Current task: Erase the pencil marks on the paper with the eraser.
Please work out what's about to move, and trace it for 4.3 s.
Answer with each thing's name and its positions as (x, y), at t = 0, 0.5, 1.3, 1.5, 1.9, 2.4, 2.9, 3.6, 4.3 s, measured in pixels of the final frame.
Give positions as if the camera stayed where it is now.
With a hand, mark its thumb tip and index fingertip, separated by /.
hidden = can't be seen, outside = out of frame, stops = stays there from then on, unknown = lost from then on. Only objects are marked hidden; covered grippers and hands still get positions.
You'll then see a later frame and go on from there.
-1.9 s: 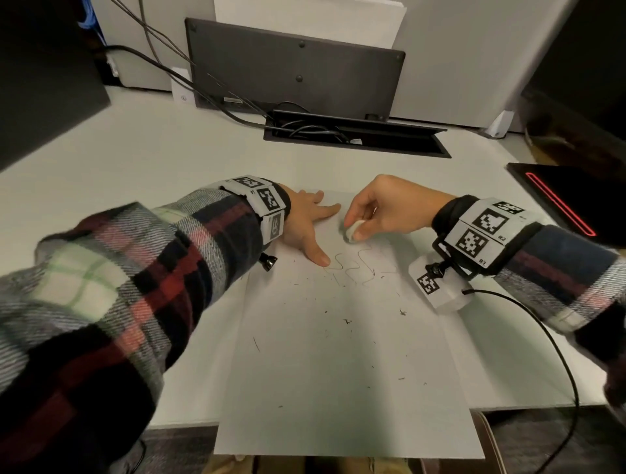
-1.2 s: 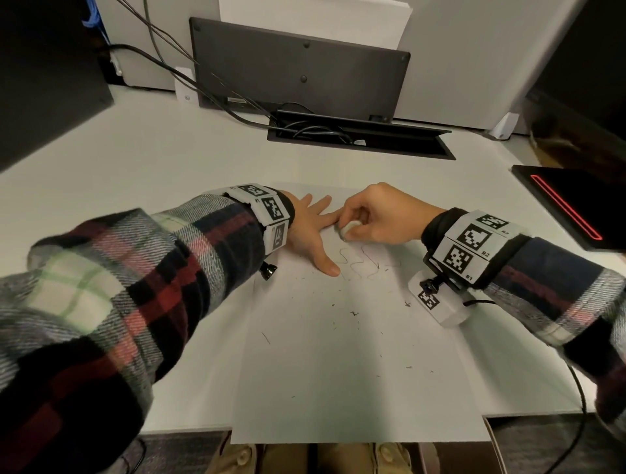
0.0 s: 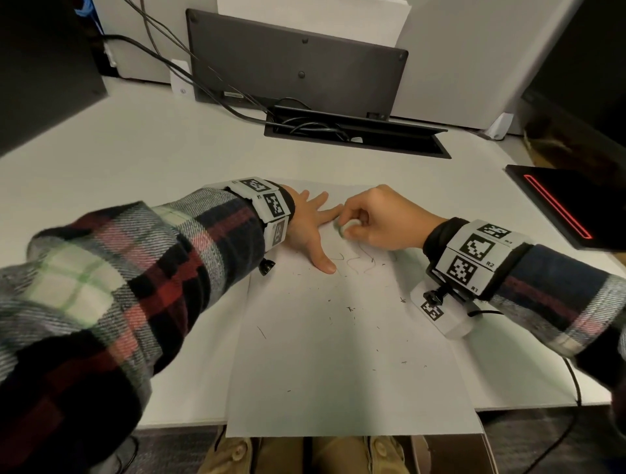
small white eraser: (346, 228) (351, 220) (343, 238) (343, 245) (342, 236) (333, 238) (332, 256) (334, 243) (324, 254)
white paper sheet with pencil marks: (345, 299) (343, 299) (339, 298) (339, 297) (338, 297) stops
left hand: (332, 273)/(341, 205) (332, 274)/(341, 204) (329, 279)/(340, 209) (330, 279)/(341, 209) (330, 278)/(341, 209) (316, 283)/(332, 213) (318, 285)/(330, 213) (319, 284)/(330, 211) (320, 283)/(329, 218)
right hand: (345, 231)/(339, 232) (348, 225)/(342, 219) (340, 242)/(333, 239) (339, 247)/(332, 246) (338, 240)/(331, 238) (329, 243)/(324, 238) (326, 260)/(322, 256) (329, 248)/(325, 245) (317, 257)/(317, 254)

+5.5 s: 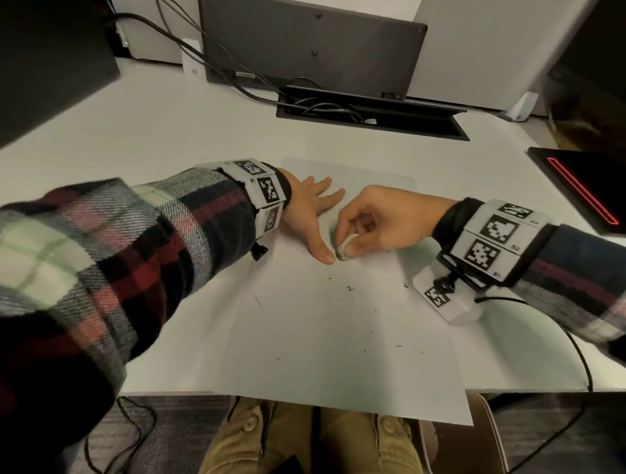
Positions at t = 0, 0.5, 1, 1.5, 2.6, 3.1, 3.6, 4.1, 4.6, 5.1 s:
small white eraser: (344, 248) (342, 231) (347, 221) (341, 256) (356, 239) (366, 223) (358, 228) (361, 241) (360, 218) (353, 217)
left hand: (331, 263)/(341, 192) (330, 264)/(343, 193) (326, 270)/(346, 199) (323, 274)/(341, 196) (323, 272)/(338, 192) (343, 260)/(348, 192) (347, 268)/(351, 192) (347, 267)/(350, 192) (350, 264)/(353, 192) (354, 267)/(350, 195)
right hand: (339, 251)/(335, 249) (338, 238)/(335, 236) (343, 228)/(339, 219) (338, 260)/(329, 255) (356, 243)/(352, 236) (362, 230)/(362, 222) (353, 233)/(351, 226) (359, 245)/(354, 240) (356, 222)/(354, 216) (346, 223)/(347, 218)

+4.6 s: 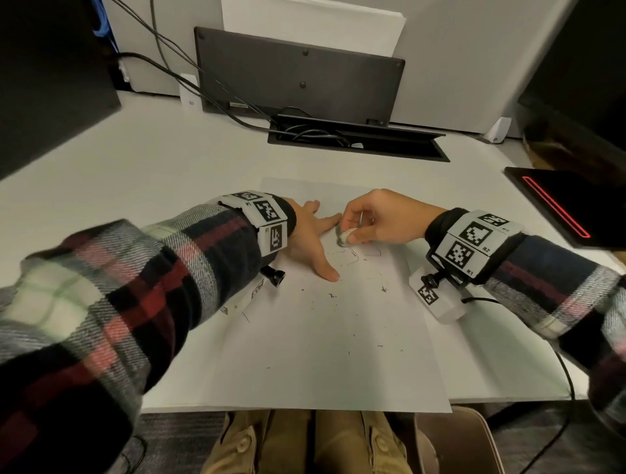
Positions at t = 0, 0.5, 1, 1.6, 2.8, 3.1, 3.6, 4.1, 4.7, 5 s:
small white eraser: (346, 237) (340, 235) (339, 235) (343, 246) (346, 243) (345, 246) (353, 221) (346, 242) (334, 248) (343, 247)
left hand: (337, 280)/(340, 212) (342, 283)/(338, 214) (336, 290)/(335, 214) (336, 291)/(335, 213) (335, 280)/(336, 211) (335, 279)/(336, 210) (331, 276)/(322, 202) (327, 280)/(329, 208) stops
right hand: (343, 240)/(340, 234) (333, 241)/(334, 237) (333, 240)/(332, 237) (339, 252)/(337, 249) (343, 250)/(336, 247) (342, 252)/(337, 249) (347, 228)/(345, 221) (347, 248)/(336, 242) (332, 251)/(331, 246) (341, 251)/(340, 247)

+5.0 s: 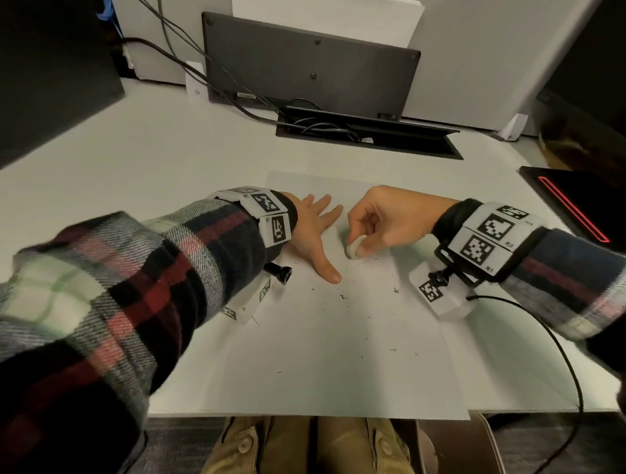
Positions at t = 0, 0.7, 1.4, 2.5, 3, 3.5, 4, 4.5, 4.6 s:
small white eraser: (354, 248) (360, 231) (362, 232) (367, 246) (367, 240) (369, 235) (362, 248) (361, 265) (359, 249)
left hand: (336, 281)/(340, 206) (355, 266)/(353, 203) (347, 283)/(352, 204) (346, 283)/(353, 203) (347, 284)/(354, 203) (345, 284)/(359, 213) stops
right hand: (352, 251)/(351, 248) (358, 237)/(352, 232) (360, 237)/(355, 233) (365, 250)/(362, 246) (364, 245)/(359, 242) (366, 240)/(363, 233) (357, 253)/(355, 248) (357, 270)/(354, 263) (354, 253)/(353, 248)

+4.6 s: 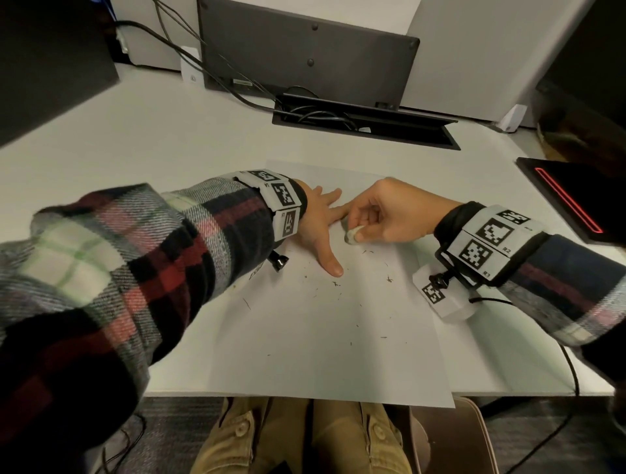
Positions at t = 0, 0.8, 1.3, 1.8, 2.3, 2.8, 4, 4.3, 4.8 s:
small white eraser: (353, 236) (374, 230) (369, 242) (370, 241) (379, 243) (388, 267) (371, 260) (377, 243) (387, 258)
left hand: (338, 274)/(353, 201) (343, 268)/(353, 198) (360, 274)/(362, 201) (361, 275)/(362, 202) (359, 275)/(363, 201) (357, 276)/(361, 201) (354, 290)/(363, 205) (354, 288)/(365, 204) (352, 293)/(374, 212)
right hand: (348, 240)/(348, 235) (371, 234)/(371, 228) (365, 242)/(365, 238) (367, 243)/(367, 241) (373, 245)/(373, 241) (386, 270)/(382, 266) (366, 264)/(363, 259) (372, 246)/(372, 241) (382, 262)/(385, 255)

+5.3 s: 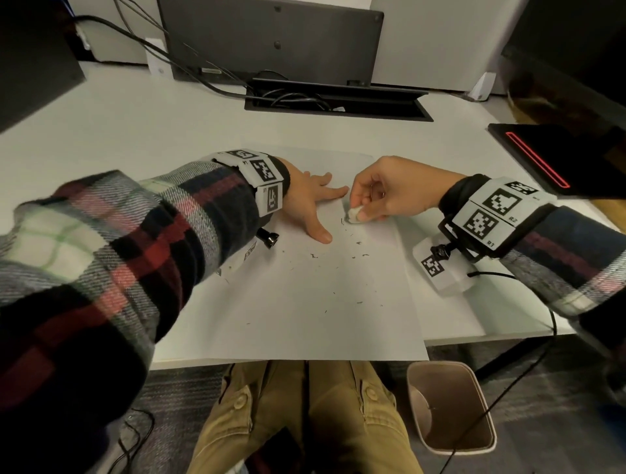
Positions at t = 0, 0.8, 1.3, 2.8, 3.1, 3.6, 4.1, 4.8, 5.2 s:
small white eraser: (354, 215) (355, 197) (359, 211) (354, 210) (355, 209) (359, 216) (366, 228) (357, 203) (356, 189)
white paper sheet with pencil marks: (308, 246) (307, 252) (303, 259) stops
left hand: (330, 244)/(344, 184) (331, 235)/(333, 178) (352, 236)/(350, 177) (352, 242)/(352, 178) (352, 241)/(353, 178) (352, 241)/(352, 178) (351, 241)/(350, 177) (343, 230)/(346, 173) (344, 231)/(346, 173)
right hand: (349, 219)/(351, 214) (351, 199)/(353, 195) (358, 216)/(354, 211) (351, 213)/(350, 210) (352, 211)/(350, 210) (355, 219)/(352, 216) (363, 231)/(359, 228) (353, 205)/(345, 200) (352, 198)/(347, 188)

